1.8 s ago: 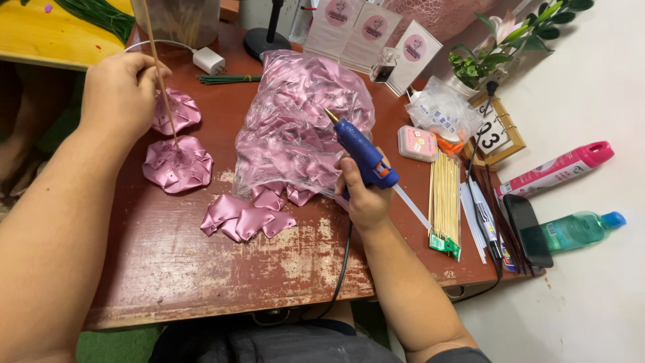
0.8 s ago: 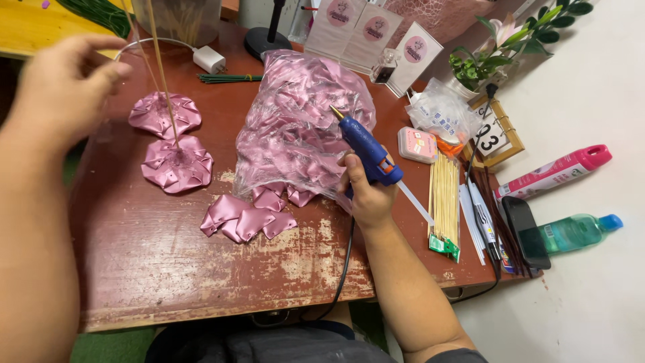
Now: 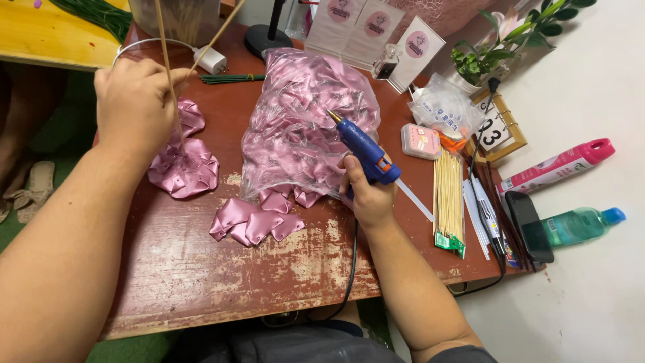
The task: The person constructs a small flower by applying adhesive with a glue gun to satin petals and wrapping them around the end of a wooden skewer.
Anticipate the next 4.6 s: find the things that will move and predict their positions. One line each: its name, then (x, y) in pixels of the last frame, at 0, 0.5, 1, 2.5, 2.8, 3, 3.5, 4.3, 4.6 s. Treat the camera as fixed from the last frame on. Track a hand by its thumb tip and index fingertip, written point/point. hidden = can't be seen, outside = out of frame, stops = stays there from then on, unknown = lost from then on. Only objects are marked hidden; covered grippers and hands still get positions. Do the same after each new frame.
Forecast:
blue hot glue gun: (367, 151) (370, 151) (371, 153) (385, 151) (431, 182) (435, 212) (425, 217) stops
pink satin flower on a skewer: (184, 118) (176, 118) (169, 119) stops
left hand: (171, 83)/(191, 72) (156, 75)/(164, 72) (133, 62)/(138, 55) (77, 45)/(88, 40) (151, 124)/(158, 112) (302, 177)/(296, 174) (289, 191)/(300, 164) (270, 175)/(290, 144) (279, 180)/(292, 146)
right hand: (350, 160)/(359, 146) (352, 159)/(355, 151) (353, 160)/(358, 147) (363, 160)/(369, 144) (412, 187)/(413, 191) (421, 214)/(424, 215) (425, 243)/(451, 242) (297, 198)/(319, 153) (271, 177)/(295, 152)

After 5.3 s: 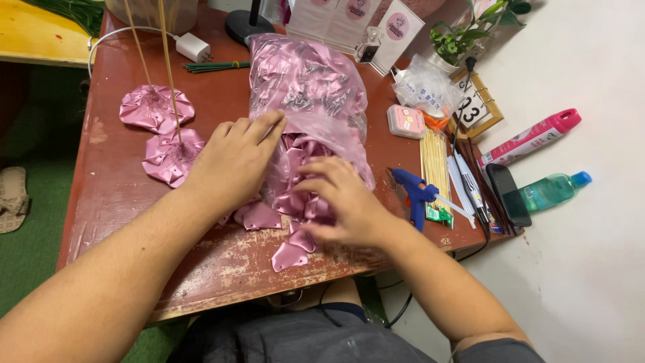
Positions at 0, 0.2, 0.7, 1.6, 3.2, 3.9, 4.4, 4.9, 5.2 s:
pile of pink satin petals: (292, 212) (316, 198) (310, 189) (315, 212) (322, 223) (330, 223) (324, 220) stops
left hand: (264, 158)/(281, 124) (265, 153)/(286, 127) (276, 153)/(280, 131) (272, 156)/(277, 150) (313, 201)/(328, 186) (320, 239)/(322, 219) (310, 232)/(317, 213) (312, 191)/(329, 168) (316, 178)/(308, 174)
right hand: (296, 228)/(295, 189) (241, 268)/(237, 214) (282, 247)/(284, 232) (344, 215)/(342, 188) (339, 217)/(337, 208) (471, 272)/(471, 266) unknown

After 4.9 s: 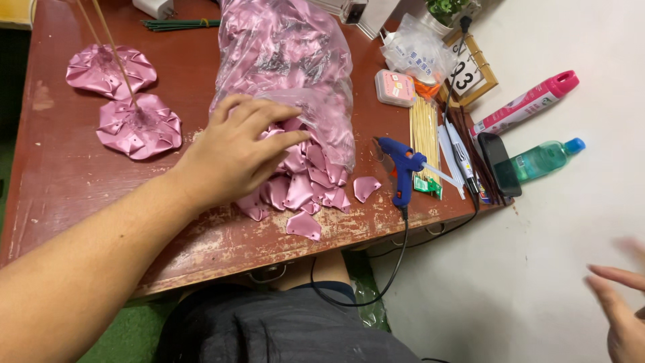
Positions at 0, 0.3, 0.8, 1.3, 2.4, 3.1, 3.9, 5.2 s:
pink satin petal: hidden hidden (334, 195) (327, 190) (267, 156) (273, 162) (274, 166) (303, 192)
left hand: (289, 159)/(306, 133) (291, 144)/(282, 139) (291, 141)/(281, 135) (322, 191)/(328, 168) (299, 159)/(292, 152) (304, 166)/(298, 160) (305, 168)/(301, 160) (320, 189)/(329, 186)
right hand: (592, 285)/(599, 258) (550, 241)/(553, 243) (337, 204)/(338, 197) (339, 213)/(344, 201) (428, 183)/(434, 177) (415, 165)/(425, 165) (426, 163)/(433, 173) (313, 227)/(313, 223)

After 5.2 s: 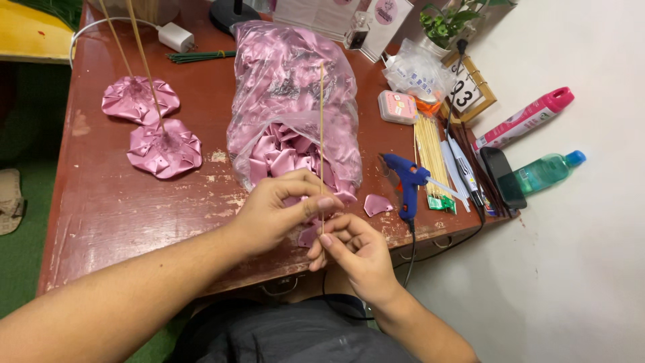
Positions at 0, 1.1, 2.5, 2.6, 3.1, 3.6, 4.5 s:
wooden skewer: (321, 151) (297, 208) (363, 196) stops
pink satin petal: (314, 205) (277, 160) (283, 136) (283, 135) (290, 132) (292, 137) (294, 142)
left hand: (330, 202)/(338, 199) (292, 149)/(301, 141) (290, 148)/(280, 121) (291, 147)/(281, 120) (293, 149)/(290, 123) (294, 152)/(293, 128) (294, 154)/(293, 133)
right hand: (324, 238)/(323, 234) (307, 288)/(308, 280) (386, 234)/(386, 217) (398, 236)/(394, 227) (440, 225)/(447, 229) (419, 215)/(427, 203) (399, 198)/(403, 194)

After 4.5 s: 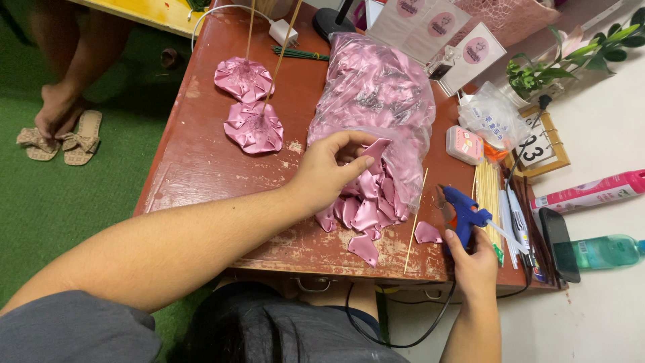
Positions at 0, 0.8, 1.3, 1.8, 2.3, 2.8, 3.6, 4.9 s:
blue hot glue gun: (467, 212) (506, 241) (449, 216) (452, 214) (453, 213) (486, 217) stops
wooden skewer: (415, 221) (415, 221) (415, 221) (415, 221) (415, 221) (415, 221) (415, 221) (430, 208)
pink satin petal: (375, 150) (379, 156) (393, 172) (393, 173) (394, 171) (384, 163) (376, 151) (372, 150)
left hand: (372, 161)/(376, 142) (375, 165)/(382, 146) (387, 176)/(398, 152) (390, 179)/(402, 157) (390, 178)/(401, 156) (380, 171)/(390, 147) (372, 163)/(384, 139) (367, 156)/(377, 134)
right hand: (450, 232)/(454, 229) (473, 245)/(488, 235) (415, 220)/(413, 221) (414, 215)/(415, 216) (415, 215)/(416, 214) (461, 218)/(469, 219) (411, 253)/(414, 244) (432, 226)/(438, 219)

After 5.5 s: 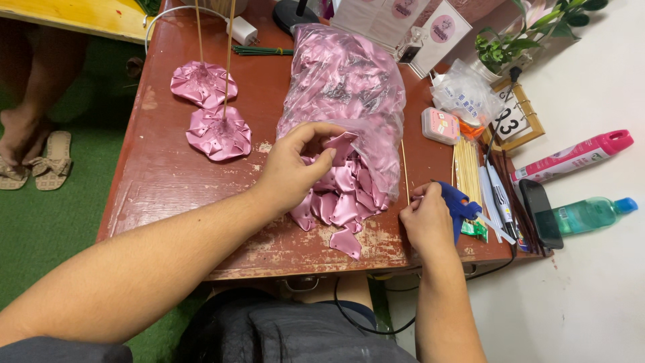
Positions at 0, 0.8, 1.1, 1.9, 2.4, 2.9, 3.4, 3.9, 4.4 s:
wooden skewer: (407, 187) (423, 183) (360, 207) (343, 204) (369, 170) (378, 137) (382, 109) (385, 116) (385, 115)
pink satin petal: (340, 144) (337, 140) (324, 126) (335, 133) (327, 125) (318, 115) (322, 118) stops
left hand: (335, 152)/(344, 129) (335, 151)/(342, 127) (319, 135)/(321, 112) (329, 139)/(332, 121) (320, 127)/(322, 110) (319, 122)/(318, 96) (321, 123)/(322, 94) stops
right hand: (415, 207)/(418, 197) (427, 213)/(438, 198) (388, 260)/(395, 242) (361, 230)/(358, 217) (349, 170)/(339, 157) (354, 144)/(351, 143) (350, 110)/(352, 108) (354, 109)/(358, 115) (356, 108)/(360, 118)

